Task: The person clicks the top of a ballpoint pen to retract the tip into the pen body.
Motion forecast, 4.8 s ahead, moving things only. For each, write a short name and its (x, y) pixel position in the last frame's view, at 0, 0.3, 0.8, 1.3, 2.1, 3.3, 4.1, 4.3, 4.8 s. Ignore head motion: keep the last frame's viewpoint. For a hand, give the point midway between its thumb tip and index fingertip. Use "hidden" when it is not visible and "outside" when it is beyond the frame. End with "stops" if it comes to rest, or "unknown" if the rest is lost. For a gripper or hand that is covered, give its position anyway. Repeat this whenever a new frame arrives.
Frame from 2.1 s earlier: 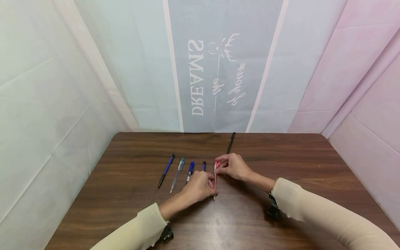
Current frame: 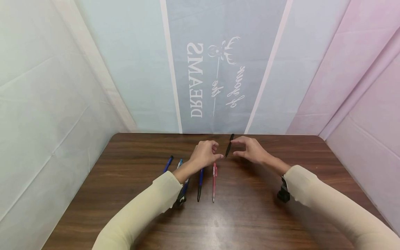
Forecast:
right hand: (236, 148) (237, 145) (238, 141) (235, 140) (235, 140) (238, 145) (239, 143) (239, 141) (237, 137)

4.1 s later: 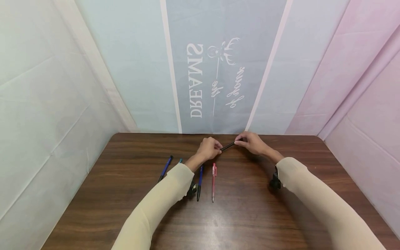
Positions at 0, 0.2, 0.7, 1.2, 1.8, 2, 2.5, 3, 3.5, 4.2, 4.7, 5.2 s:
black ballpoint pen: (231, 145) (231, 144) (230, 142) (228, 142) (229, 145) (228, 146) (227, 148) (228, 148) (228, 150) (229, 151) (229, 153) (229, 159)
left hand: (225, 151) (225, 151) (226, 152) (229, 153) (234, 155) (233, 155) (233, 157) (233, 157) (234, 157) (235, 160) (235, 164) (235, 170)
right hand: (239, 143) (238, 141) (237, 138) (234, 131) (230, 132) (229, 133) (228, 135) (228, 135) (228, 136) (229, 137) (229, 140) (229, 146)

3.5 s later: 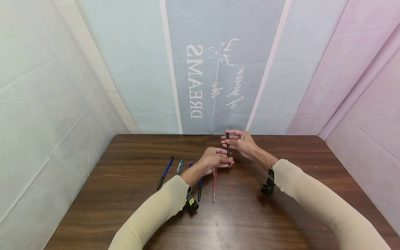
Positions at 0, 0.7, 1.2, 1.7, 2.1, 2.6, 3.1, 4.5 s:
black ballpoint pen: (228, 150) (229, 151) (229, 154) (229, 159) (229, 166) (229, 173) (229, 178) (230, 182)
left hand: (235, 158) (235, 160) (235, 164) (235, 170) (235, 177) (235, 183) (234, 190) (234, 192)
right hand: (229, 136) (230, 137) (229, 141) (229, 146) (229, 152) (231, 157) (231, 163) (233, 169)

